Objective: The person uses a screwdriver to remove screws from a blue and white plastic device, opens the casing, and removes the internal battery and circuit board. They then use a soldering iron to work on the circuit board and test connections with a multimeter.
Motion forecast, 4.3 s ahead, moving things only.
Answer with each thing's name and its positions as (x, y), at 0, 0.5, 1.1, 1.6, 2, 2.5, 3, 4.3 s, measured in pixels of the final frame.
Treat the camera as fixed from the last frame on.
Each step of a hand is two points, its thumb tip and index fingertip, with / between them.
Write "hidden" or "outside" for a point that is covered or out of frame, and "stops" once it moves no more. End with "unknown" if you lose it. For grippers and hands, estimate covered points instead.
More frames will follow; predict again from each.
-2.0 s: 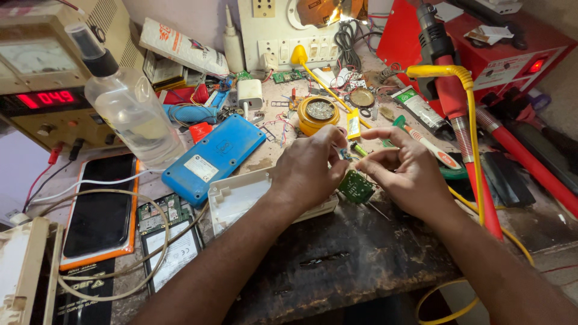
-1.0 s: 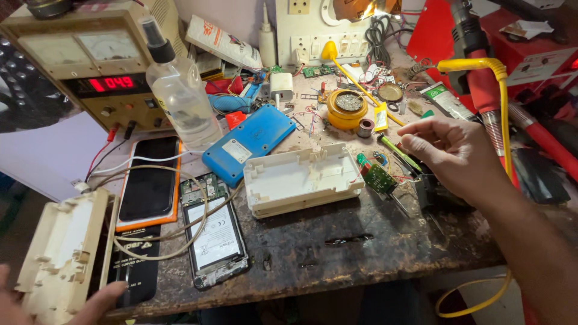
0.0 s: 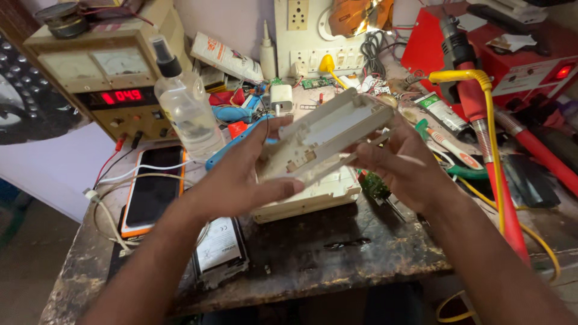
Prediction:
cream plastic casing half with hinged panel: (325, 138) (321, 146) (307, 150) (312, 155) (330, 110) (281, 87) (273, 88) (286, 94)
left hand: (298, 189)/(287, 123) (298, 194)/(267, 92) (282, 201)/(271, 109) (254, 162)/(206, 138) (303, 177)/(275, 99) (253, 113)/(278, 121) (268, 128)/(277, 116) (255, 116)/(264, 144)
right hand: (363, 149)/(362, 103) (362, 174)/(371, 114) (349, 190)/(350, 135) (355, 180)/(359, 136) (372, 92)/(371, 68) (320, 136)/(319, 119) (298, 150)/(300, 142) (304, 162)/(300, 154)

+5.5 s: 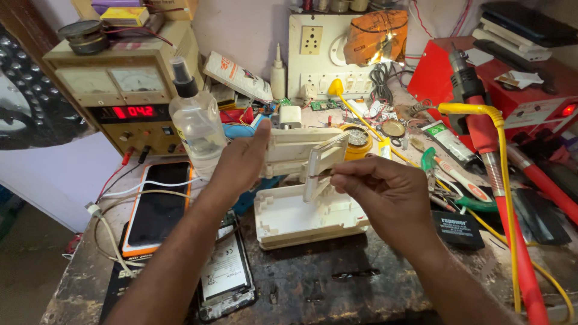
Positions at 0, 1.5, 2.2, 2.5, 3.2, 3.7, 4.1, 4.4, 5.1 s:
orange tester screwdriver with indicator light: hidden hidden hidden hidden hidden hidden hidden outside (535, 179)
left hand: (265, 124)/(264, 167) (305, 166)/(287, 110) (309, 176)/(317, 166) (313, 179)/(318, 165) (324, 199)/(327, 191) (322, 195)/(324, 186) (321, 192)/(323, 184) (322, 189)/(324, 181) (321, 180)/(322, 177)
right hand: (342, 180)/(340, 167) (344, 193)/(345, 180) (358, 205)/(360, 200) (367, 194)/(365, 193) outside outside outside outside unknown

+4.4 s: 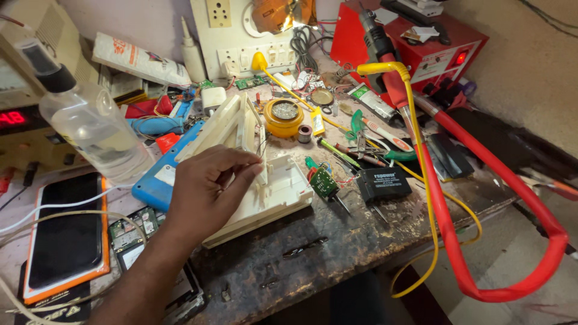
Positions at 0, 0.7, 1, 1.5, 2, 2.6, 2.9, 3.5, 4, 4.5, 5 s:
red test probe: hidden hidden (279, 157) (305, 236) (230, 220) (161, 183) (164, 171) (164, 173) hidden hidden hidden
orange tester screwdriver with indicator light: (555, 186) (438, 122) (339, 68) (399, 110) (342, 222) (337, 151) (333, 156) (320, 165) (302, 160) (302, 158) (301, 149)
left hand: (256, 168)/(257, 160) (254, 159)/(255, 156) (186, 124)/(231, 128) (274, 230)/(270, 199) (222, 211)/(212, 180) (189, 166)/(186, 151) (192, 164)/(190, 151) (191, 167)/(196, 162) (189, 163)/(195, 158) (189, 162)/(196, 160) (184, 161)/(192, 162)

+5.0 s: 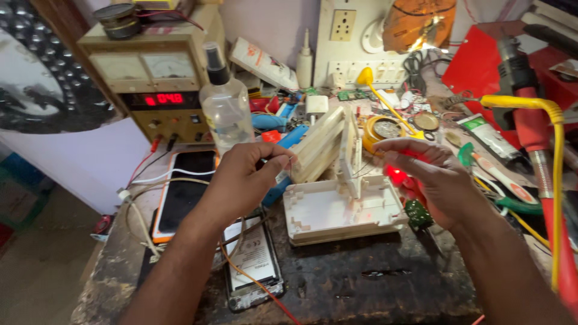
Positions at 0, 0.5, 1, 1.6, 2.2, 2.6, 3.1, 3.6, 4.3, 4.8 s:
orange tester screwdriver with indicator light: (399, 175) (404, 184) (418, 191) (418, 193) (418, 191) (418, 185) (415, 182) (410, 179) (412, 177) hidden
left hand: (286, 163)/(292, 165) (273, 153)/(278, 158) (251, 180)/(248, 165) (252, 188)/(255, 184) (258, 190)/(262, 186) (267, 197)/(273, 186) (276, 199)/(283, 190) (274, 197)/(281, 191) (270, 192)/(274, 185) (357, 160)/(362, 154)
right hand: (391, 155)/(380, 150) (383, 154)/(372, 150) (401, 158)/(386, 149) (397, 157)/(388, 151) (397, 158)/(391, 154) (402, 154)/(396, 148) (402, 155)/(396, 149) (403, 155)/(398, 148) (407, 152)/(394, 146) (412, 191)/(391, 155)

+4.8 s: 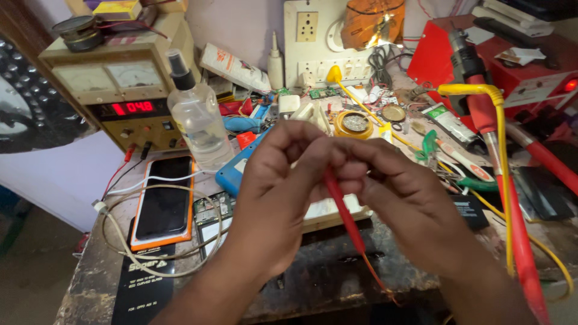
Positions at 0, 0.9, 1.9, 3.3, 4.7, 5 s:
red test probe: (342, 208) outside hidden hidden hidden hidden
left hand: (316, 151)/(322, 145) (406, 225)/(387, 181) (375, 187)/(378, 172) (377, 185)/(373, 179) (372, 187)/(374, 185) (381, 184)/(379, 183)
right hand: (370, 176)/(351, 144) outside (397, 219)/(407, 198) (395, 188)/(386, 181) stops

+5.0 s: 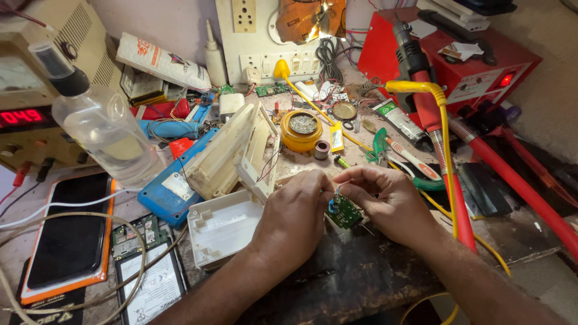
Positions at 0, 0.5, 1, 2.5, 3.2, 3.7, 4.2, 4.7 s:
yellow soldering iron: (406, 87) (406, 87) (403, 85) (402, 86) (404, 90) (460, 28) (400, 68) (395, 70)
right hand: (343, 191)/(337, 184) (381, 90)/(392, 85) (379, 95)/(396, 76) (364, 172)/(362, 145) (383, 92)/(391, 81) (429, 35)/(431, 53) (376, 69)/(377, 74) (373, 70)/(377, 87)

